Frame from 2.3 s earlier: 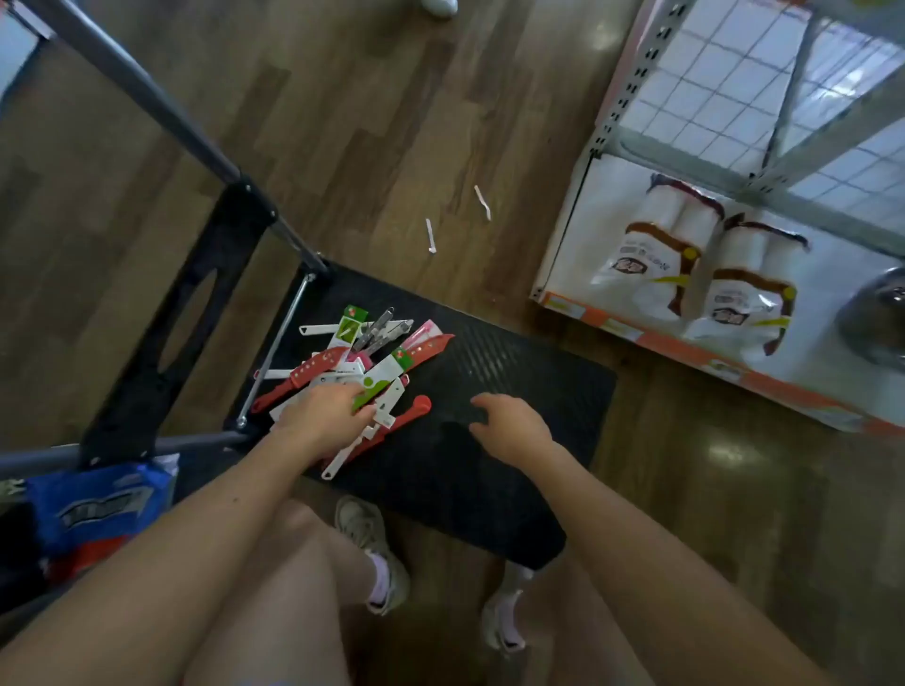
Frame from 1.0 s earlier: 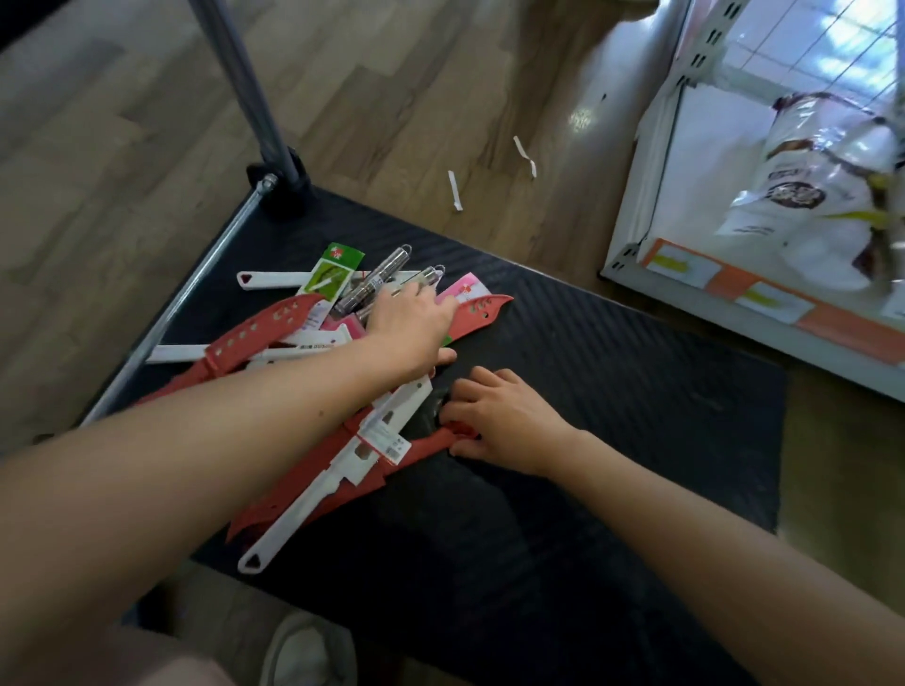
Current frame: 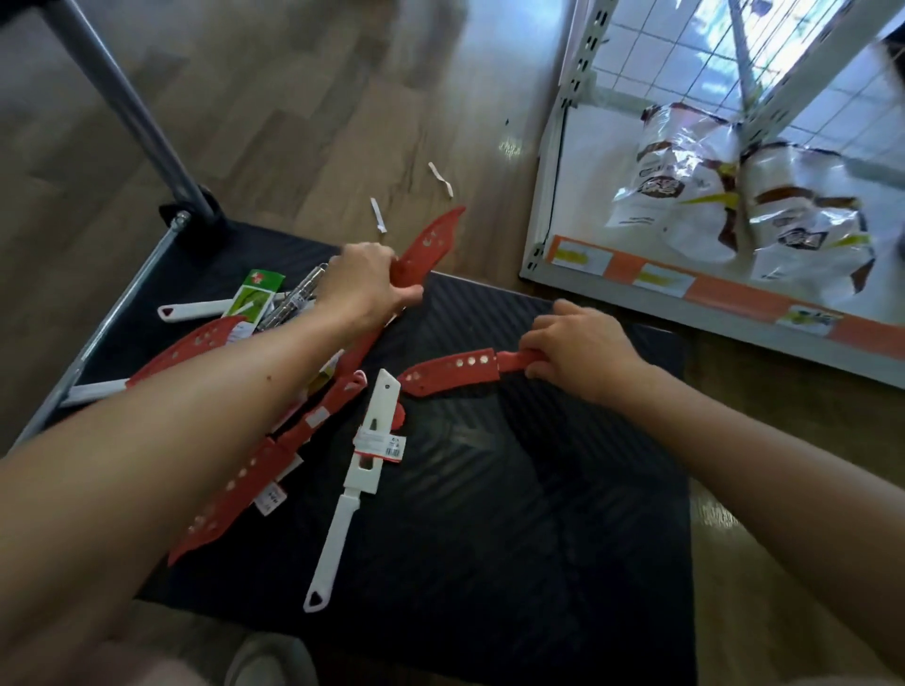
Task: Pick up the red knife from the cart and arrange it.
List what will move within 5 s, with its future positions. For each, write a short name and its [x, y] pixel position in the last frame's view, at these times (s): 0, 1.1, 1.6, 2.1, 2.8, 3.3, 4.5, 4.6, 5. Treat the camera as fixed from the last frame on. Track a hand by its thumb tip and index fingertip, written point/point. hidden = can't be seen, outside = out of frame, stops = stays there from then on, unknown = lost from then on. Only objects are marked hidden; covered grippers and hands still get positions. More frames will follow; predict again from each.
red sheathed knife: [399, 283] [618, 445] [604, 448] stops
red sheathed knife: [492, 366] [696, 430] [634, 455] [646, 445] stops
red sheathed knife with sticker: [271, 455] [271, 455] [271, 455] [276, 458] [281, 461] [310, 417] [436, 317] [469, 319] [574, 312]
white sheathed knife: [355, 485] [355, 485] [355, 485] [355, 485] [352, 487] [393, 449] [445, 439] [471, 429] [539, 438]
left hand: [429, 282]/[401, 277] [647, 422]/[614, 417] [623, 416]/[588, 392] [440, 374]/[430, 366] [350, 407]/[325, 374] [375, 344]/[358, 338] [489, 240]/[474, 217] [522, 242]/[507, 212] [620, 315]/[604, 274]
right hand: [512, 360]/[504, 338] [682, 454]/[695, 470] [624, 486]/[648, 503] [524, 421]/[533, 414] [374, 428]/[336, 404] [429, 395]/[404, 379] [502, 380]/[467, 372] [543, 375]/[512, 367] [572, 366]/[535, 363]

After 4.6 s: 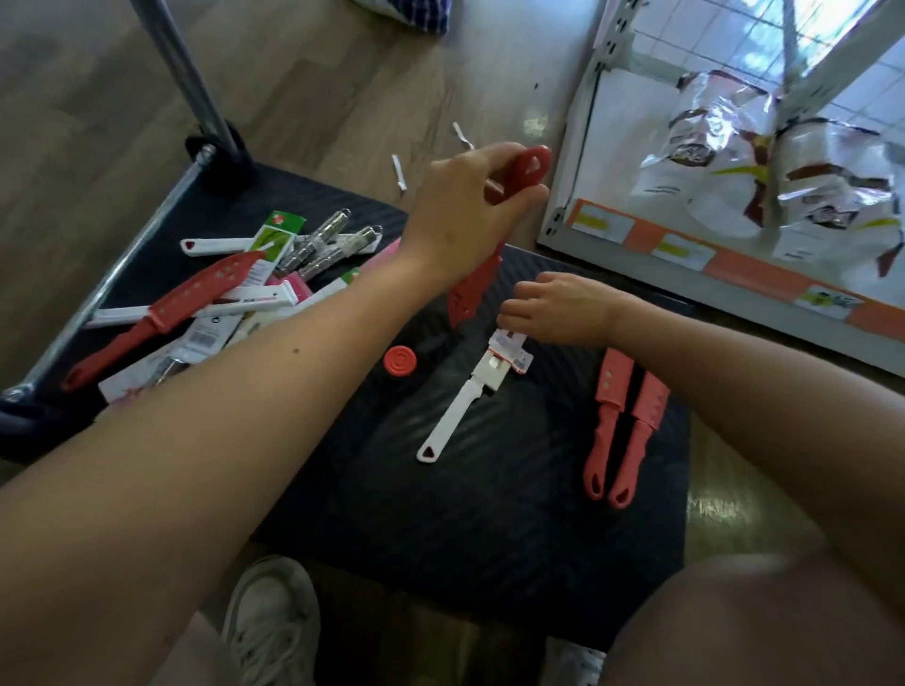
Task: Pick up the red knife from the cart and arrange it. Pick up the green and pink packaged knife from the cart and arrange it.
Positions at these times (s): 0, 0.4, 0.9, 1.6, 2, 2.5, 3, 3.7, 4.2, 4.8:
red sheathed knife with sticker: [488, 255] [594, 250] [616, 324] [635, 414] [630, 407] [630, 418] stops
white sheathed knife: [478, 380] [544, 392] stops
green packaged knife: [308, 333] [308, 333] [308, 333] [308, 333] [308, 333] [308, 333] [308, 333] [292, 315] [289, 308] [322, 249]
pink packaged knife: [390, 262] [390, 262] [390, 262] [390, 262] [390, 262] [390, 262] [390, 262] [377, 264] [359, 302] [397, 288]
left hand: [547, 178]/[533, 149] [640, 255]/[627, 218] [646, 385]/[670, 368] [575, 478]/[622, 497] [581, 461]/[639, 479] [520, 336]/[536, 308] [341, 311]/[340, 281] [326, 335]/[307, 283] [323, 325]/[302, 280] [369, 247]/[342, 192]
right hand: [553, 333]/[523, 323] [584, 324]/[546, 320] [637, 335]/[602, 296] [764, 378]/[736, 352] [726, 372]/[701, 355] [628, 311]/[607, 296] [477, 304]/[464, 291] [398, 285]/[383, 258] [386, 288]/[366, 251] [483, 224]/[482, 224]

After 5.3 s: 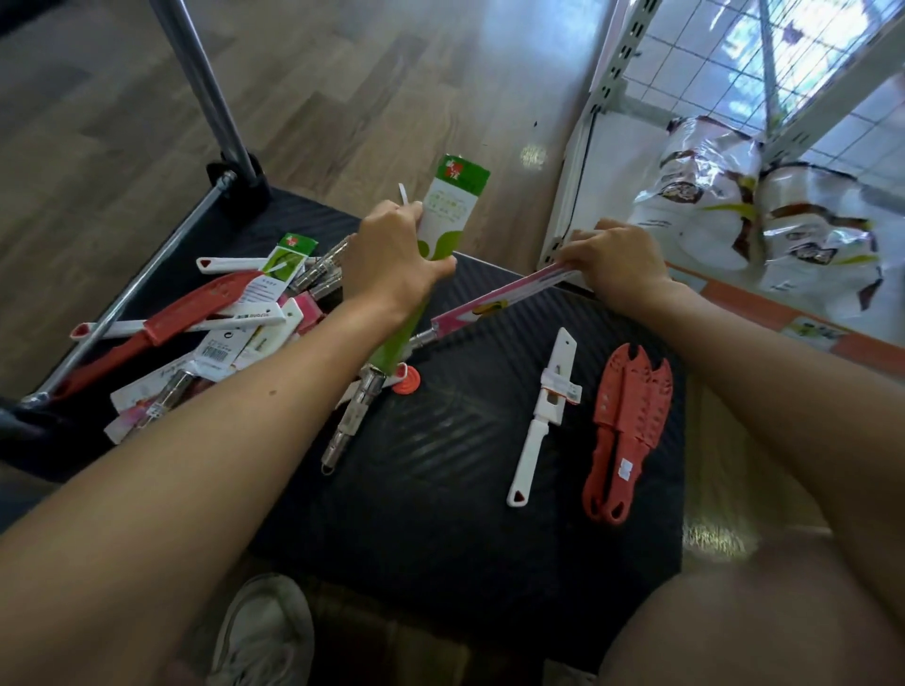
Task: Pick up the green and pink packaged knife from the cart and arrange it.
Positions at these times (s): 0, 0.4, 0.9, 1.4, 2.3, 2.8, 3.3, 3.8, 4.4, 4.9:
green packaged knife: [403, 322] [420, 336] [415, 354] [399, 387] [385, 383] stops
pink packaged knife: [467, 313] [492, 302] [501, 381] [469, 412] [445, 419] stops
white sheathed knife: [349, 392] [349, 392] [349, 392] [349, 392] [349, 392] [349, 392] [303, 418] [301, 415] [295, 409] [291, 369]
white sheathed knife: [177, 324] [177, 324] [177, 324] [177, 324] [177, 324] [177, 324] [177, 324] [177, 324] [196, 328] [218, 300]
left hand: [459, 247]/[423, 205] [479, 266]/[445, 224] [474, 285]/[441, 257] [450, 327]/[419, 300] [418, 309]/[377, 292] [347, 398]/[342, 374] [317, 428]/[323, 385] [308, 425]/[310, 391] [295, 424]/[298, 395] [286, 383]/[300, 346]
right hand: [559, 255]/[553, 252] [598, 237]/[585, 236] [572, 272]/[560, 272] [517, 291]/[504, 297] [481, 323]/[457, 311] [422, 296]/[419, 296] [368, 334]/[357, 313] [274, 333]/[243, 302] [246, 328]/[263, 307] [282, 266]/[276, 259]

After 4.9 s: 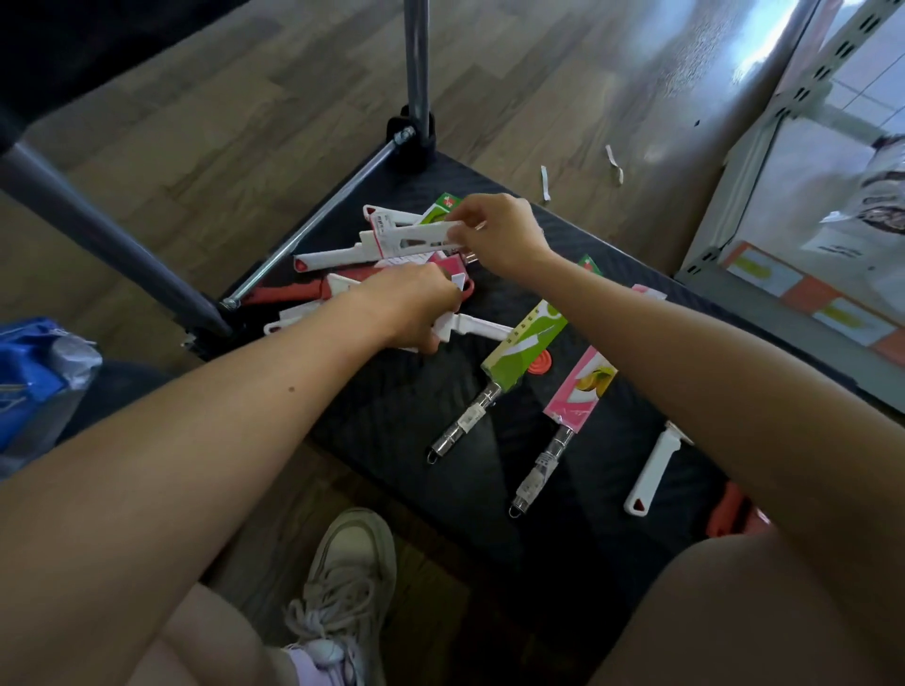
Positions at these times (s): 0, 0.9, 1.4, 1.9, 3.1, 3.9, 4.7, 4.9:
white sheathed knife: [445, 324] [629, 286] [774, 419] [762, 454] [654, 414] [646, 411] [662, 424] [656, 425]
white sheathed knife: [382, 248] [679, 200] [792, 277] [827, 333] [688, 444] [701, 451] [692, 449] [686, 453]
left hand: [436, 336]/[450, 305] [592, 294]/[595, 256] [703, 399]/[736, 380] [686, 420]/[719, 438] [620, 376]/[662, 402] [638, 393]/[673, 368] [671, 407]/[692, 369] [665, 369]/[676, 333]
right hand: [455, 224]/[447, 218] [771, 179]/[766, 173] [897, 238]/[896, 236] outside [735, 377]/[721, 366] [704, 361]/[701, 351] [706, 345]/[725, 327] [693, 312]/[705, 292]

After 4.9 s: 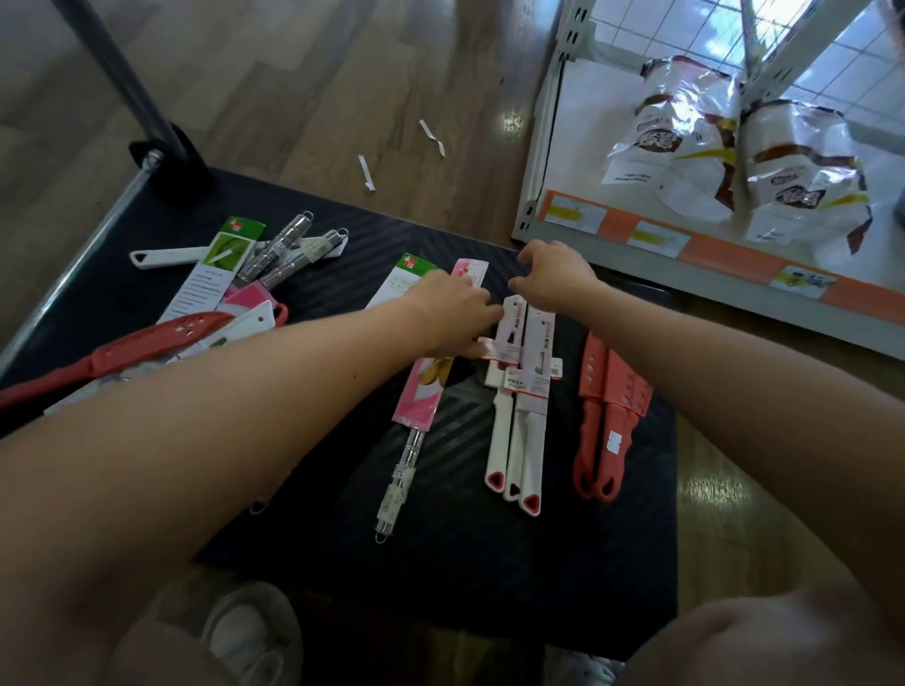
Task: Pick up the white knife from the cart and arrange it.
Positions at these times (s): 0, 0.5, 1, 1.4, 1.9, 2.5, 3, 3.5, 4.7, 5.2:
white sheathed knife: [205, 342] [205, 342] [205, 342] [205, 342] [157, 403] [278, 349] [445, 324] [517, 391] [487, 401] [487, 401]
red sheathed knife: [106, 359] [106, 359] [106, 359] [106, 359] [116, 353] [182, 310] [364, 289] [453, 340] [602, 390] [586, 395]
left hand: [495, 339]/[500, 299] [316, 284]/[310, 254] [201, 269]/[195, 251] [196, 351]/[203, 307] [184, 361]/[189, 323] [253, 301]/[243, 274] [422, 256]/[387, 256] [501, 288]/[462, 290] [637, 330]/[602, 332] [624, 342]/[598, 338]
right hand: [510, 274]/[520, 250] [417, 262]/[423, 235] [301, 250]/[290, 225] [296, 266]/[271, 242] [242, 353]/[238, 321] [334, 277]/[321, 274] [502, 248]/[486, 253] [551, 305]/[535, 317] [691, 332]/[669, 317] [699, 359]/[684, 347]

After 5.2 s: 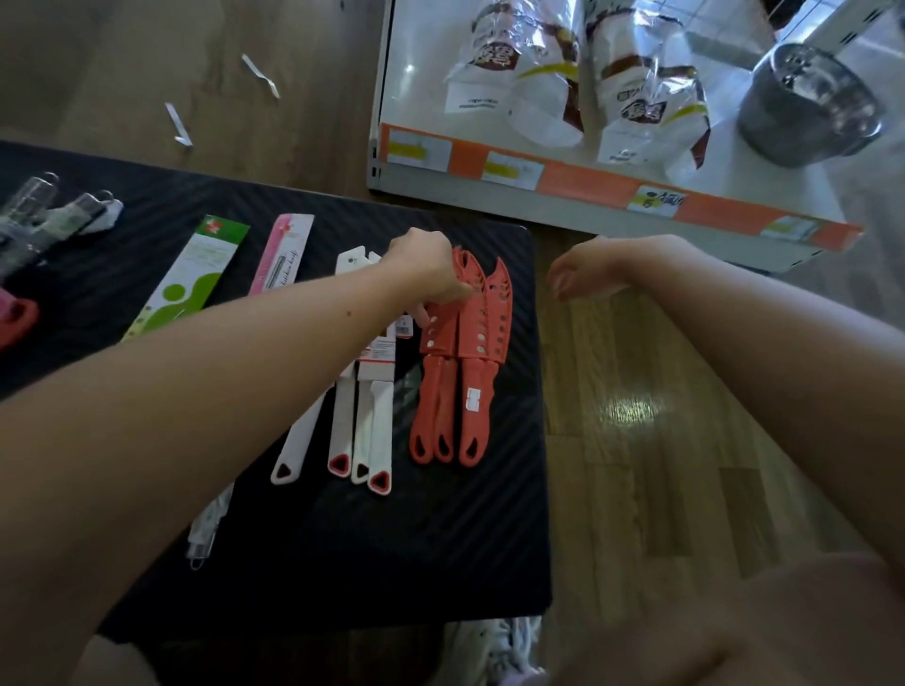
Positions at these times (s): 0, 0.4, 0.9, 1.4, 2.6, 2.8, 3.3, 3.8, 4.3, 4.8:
red sheathed knife: [437, 351] [427, 369] stops
green packaged knife with white barcode back: outside outside outside outside outside outside outside outside [130, 186] [153, 239]
pink packaged knife: outside outside outside outside outside outside outside [105, 152] [291, 160] [286, 220]
left hand: [472, 287]/[442, 286] [430, 250]/[401, 257] [178, 239]/[162, 244] outside outside outside outside [0, 271]/outside [160, 246]/[131, 225] [165, 298]/[143, 276]
right hand: [554, 293]/[544, 283] [508, 266]/[502, 257] [338, 226]/[344, 221] [128, 239]/[128, 228] [8, 258]/outside [78, 256]/[53, 230] [96, 224]/[89, 215] [240, 199]/[262, 198] [347, 241]/[377, 242] [272, 316]/[298, 322]

